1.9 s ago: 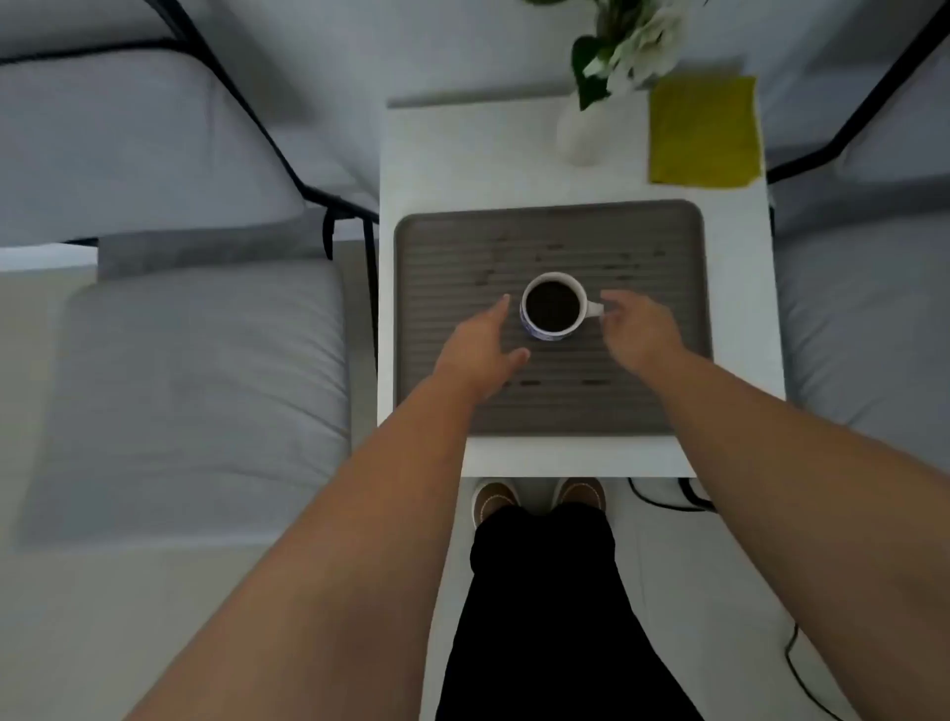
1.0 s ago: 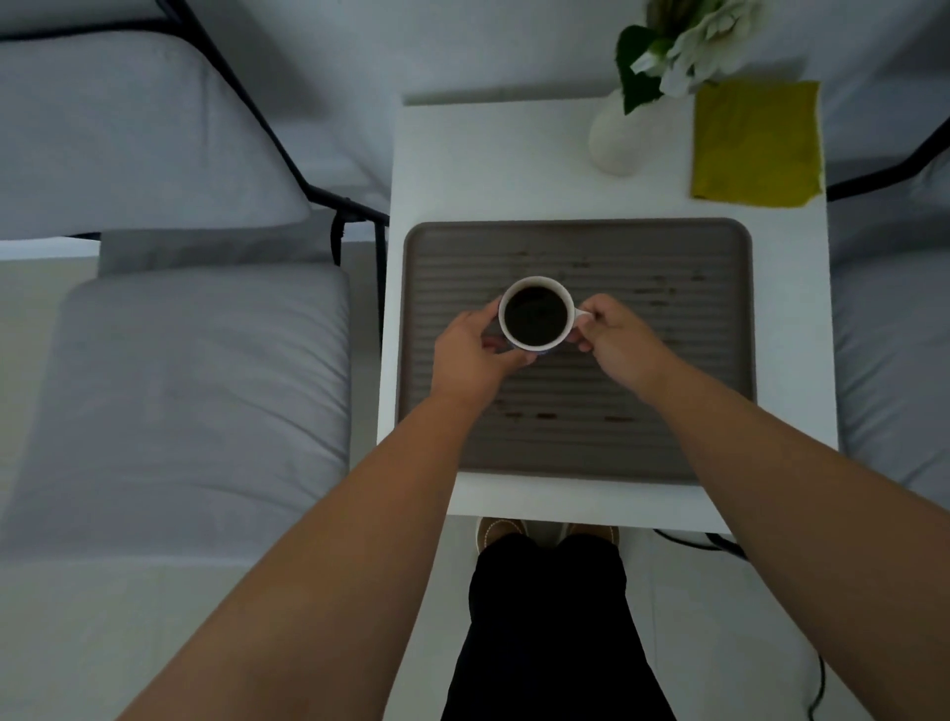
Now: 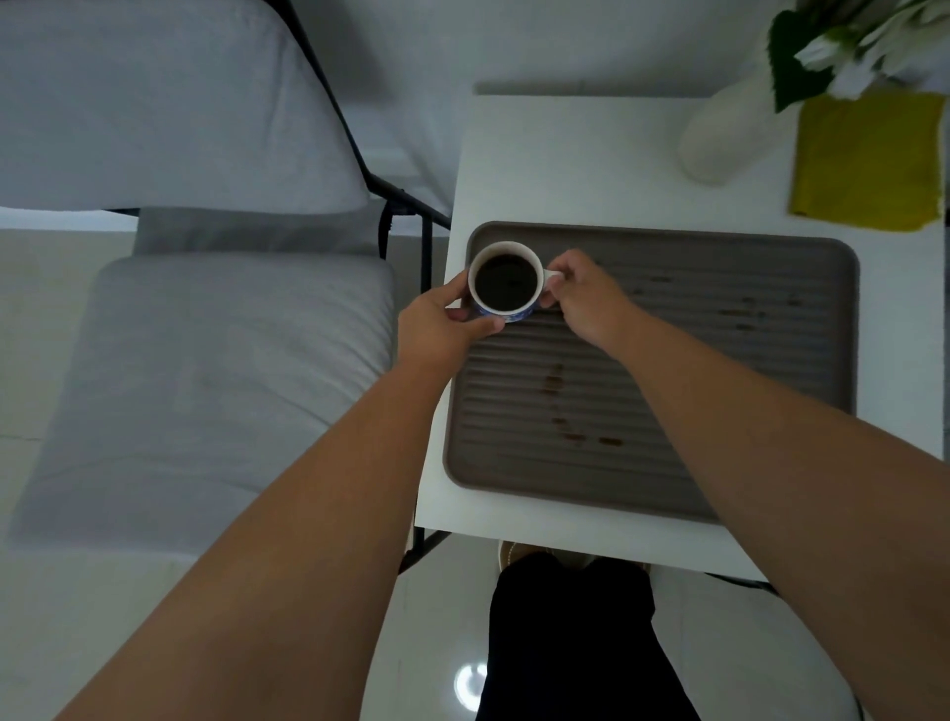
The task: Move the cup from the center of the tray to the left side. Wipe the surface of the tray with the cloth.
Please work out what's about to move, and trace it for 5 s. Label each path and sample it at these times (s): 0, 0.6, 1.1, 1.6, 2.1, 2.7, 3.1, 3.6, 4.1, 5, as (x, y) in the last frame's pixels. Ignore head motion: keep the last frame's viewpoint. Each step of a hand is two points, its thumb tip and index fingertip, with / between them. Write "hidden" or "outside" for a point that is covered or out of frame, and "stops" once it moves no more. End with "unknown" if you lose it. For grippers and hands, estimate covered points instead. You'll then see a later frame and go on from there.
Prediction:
yellow cloth: (867, 161) (867, 161) (867, 161) (870, 157) (933, 259) (776, 435) (727, 428) (687, 418) (521, 397) (579, 436)
left hand: (505, 329)/(480, 273) (685, 304)/(671, 252) (841, 220)/(827, 197) (812, 192)/(810, 159) (878, 251)/(867, 200) (710, 426)/(722, 411) (640, 467)/(658, 449) (493, 440)/(438, 405) (437, 446)/(436, 406) (441, 441)/(440, 404)
right hand: (553, 276)/(544, 280) (764, 258)/(755, 246) (929, 230)/(935, 228) (905, 212)/(891, 220) outside (831, 438)/(837, 406) (772, 464)/(771, 425) (673, 442)/(662, 409) (538, 438)/(510, 392) (594, 469)/(566, 428)

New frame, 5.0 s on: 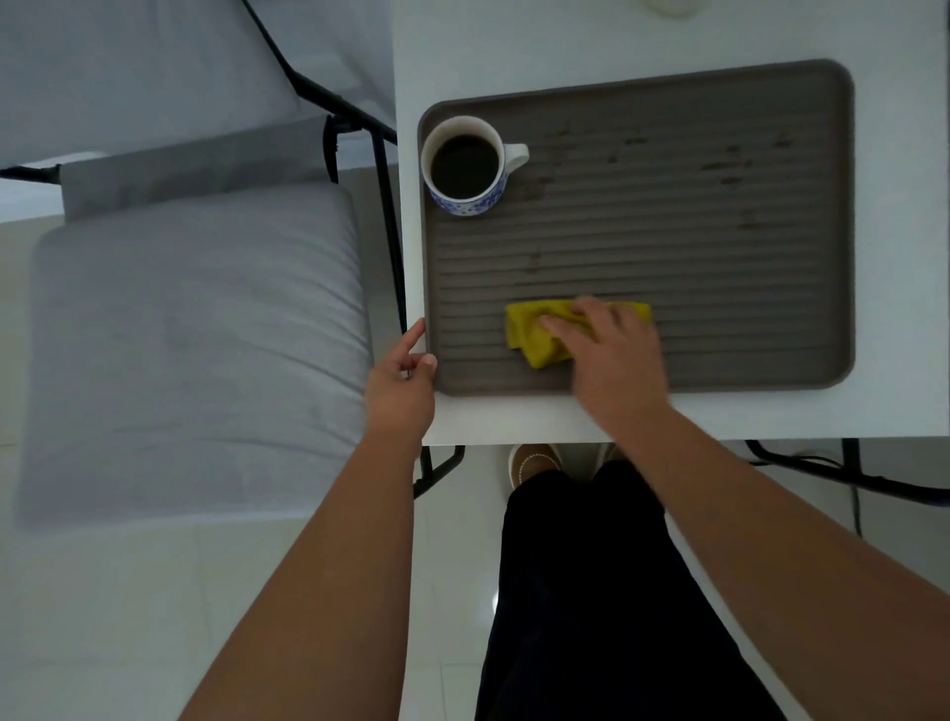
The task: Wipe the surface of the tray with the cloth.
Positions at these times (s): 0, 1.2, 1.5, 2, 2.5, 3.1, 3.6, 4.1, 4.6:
yellow cloth: (568, 326) (748, 323) (505, 331) (756, 348) (508, 342) (745, 331) (624, 278) (555, 261) (744, 258)
right hand: (588, 357)/(554, 320) (722, 347)/(713, 317) (477, 365)/(470, 326) (746, 361)/(726, 340) (505, 376)/(484, 351) (733, 343)/(722, 317) (624, 303)/(606, 271) (533, 271)/(527, 253) (740, 284)/(724, 249)

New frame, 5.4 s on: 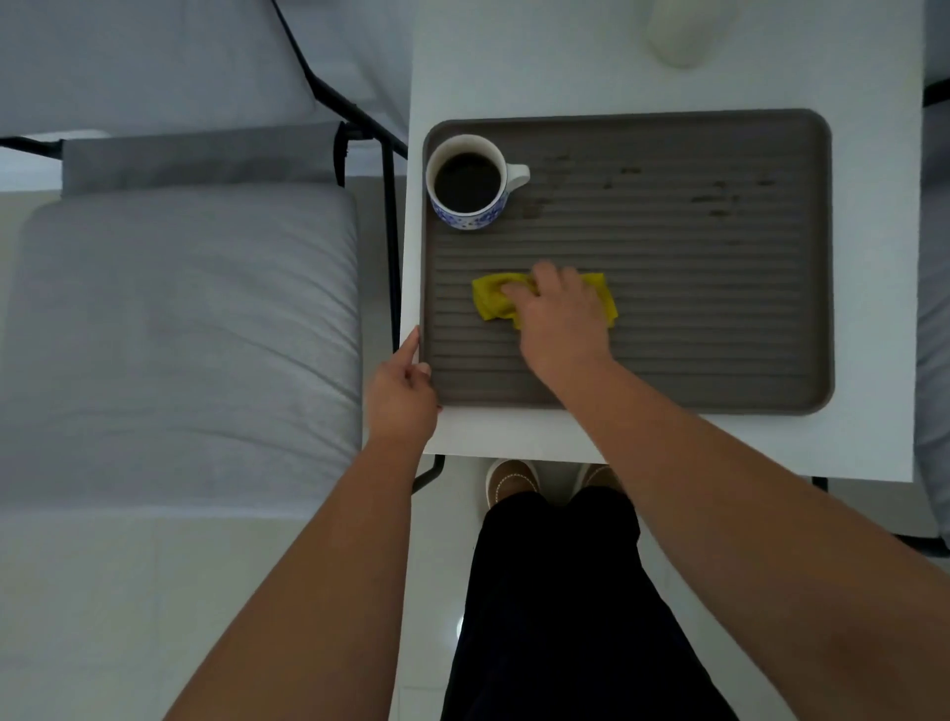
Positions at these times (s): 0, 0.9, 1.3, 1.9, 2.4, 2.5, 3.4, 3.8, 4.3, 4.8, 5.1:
yellow cloth: (540, 296) (742, 280) (558, 251) (651, 217) (751, 192) (671, 197) (576, 173) (720, 198) (578, 170) (763, 157) (572, 159)
left hand: (416, 366)/(414, 325) (418, 280)/(414, 246) (414, 280)/(411, 243) (417, 283)/(413, 245) stops
right hand: (532, 313)/(515, 280) (708, 268)/(742, 243) (539, 256)/(525, 221) (647, 233)/(643, 189) (744, 215)/(751, 189) (673, 219)/(671, 186) (561, 177)/(527, 146) (697, 209)/(684, 170) (566, 174)/(530, 142) (751, 178)/(741, 142) (561, 161)/(524, 127)

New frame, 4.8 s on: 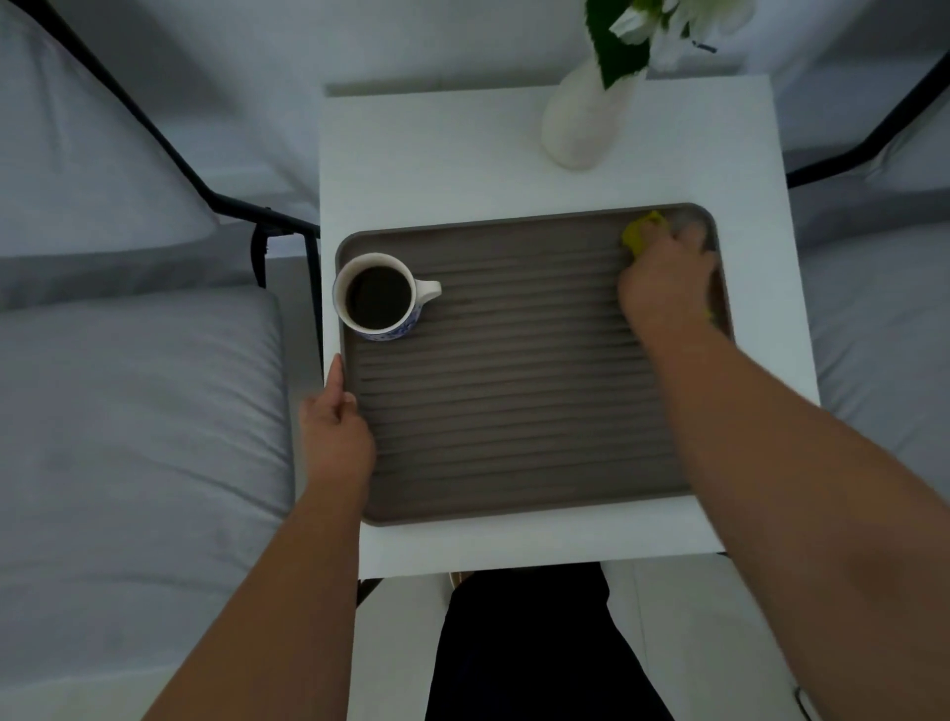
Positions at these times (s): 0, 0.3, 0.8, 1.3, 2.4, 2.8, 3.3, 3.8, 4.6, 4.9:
yellow cloth: (659, 250) (484, 262) (675, 237) (506, 312) (668, 319) (536, 276) (688, 250) (471, 269) (542, 421) (537, 445)
right hand: (652, 270)/(639, 235) (473, 265)/(434, 234) (676, 252)/(675, 211) (488, 319)/(463, 274) (668, 350)/(650, 296) (521, 284)/(501, 243) (684, 277)/(683, 230) (462, 280)/(427, 244) (520, 450)/(512, 410) (458, 294)/(450, 270)

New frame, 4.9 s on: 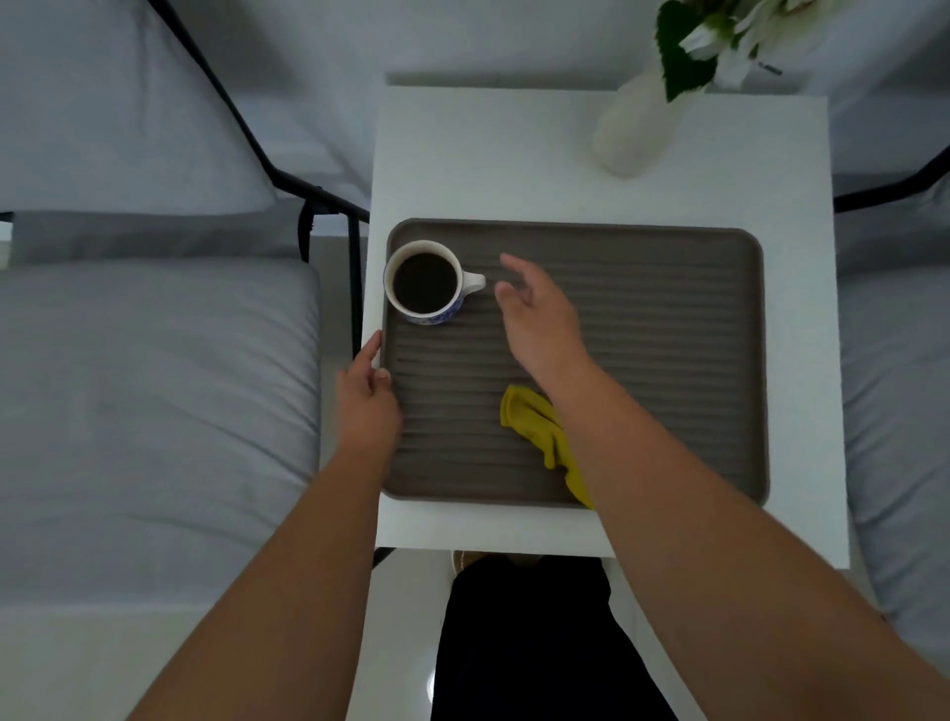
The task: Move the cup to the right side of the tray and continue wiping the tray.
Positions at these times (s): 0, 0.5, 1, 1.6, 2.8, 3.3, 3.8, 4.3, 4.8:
blue and white cup of coffee: (425, 282) (432, 284) (577, 297) (667, 314) stops
yellow cloth: (545, 433) (545, 433) (545, 433) (545, 433) (467, 312) (489, 295) (545, 286) (449, 297) (466, 305)
right hand: (500, 285)/(494, 262) (481, 290)/(470, 307) (624, 314)/(612, 328) (723, 344)/(740, 333) (456, 320)/(440, 285) (473, 298)/(464, 263) (530, 289)/(523, 249) (441, 312)/(408, 288) (453, 318)/(427, 282)

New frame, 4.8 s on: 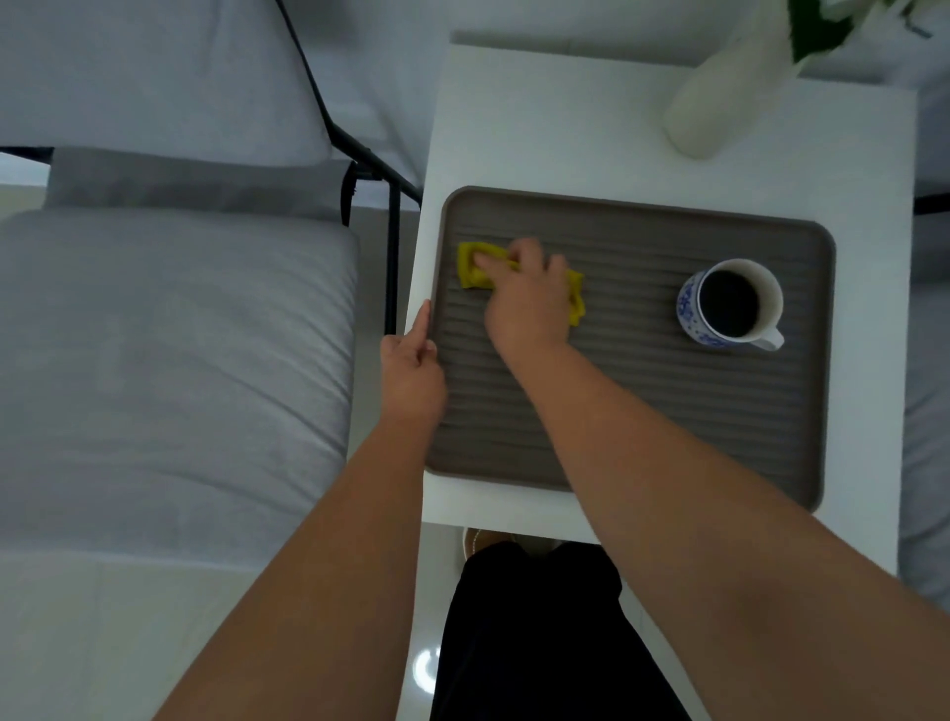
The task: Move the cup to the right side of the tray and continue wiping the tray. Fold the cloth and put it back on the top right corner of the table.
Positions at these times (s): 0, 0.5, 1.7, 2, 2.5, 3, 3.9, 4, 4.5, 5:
yellow cloth: (518, 279) (592, 323) (641, 466) (696, 480) (548, 430) (758, 447) (879, 457) (933, 461) outside (884, 164)
left hand: (420, 343)/(421, 299) (421, 340)/(423, 300) (416, 348)/(416, 305) (416, 348)/(417, 304) (417, 347)/(417, 304) (420, 362)/(406, 328) (874, 465)/(838, 412) outside/(926, 378) outside (874, 92)/(884, 103)
right hand: (504, 292)/(479, 253) (576, 345)/(560, 308) (633, 489)/(608, 462) (674, 487)/(650, 468) (542, 467)/(513, 437) (771, 454)/(762, 422) outside/(921, 436) outside outside outside

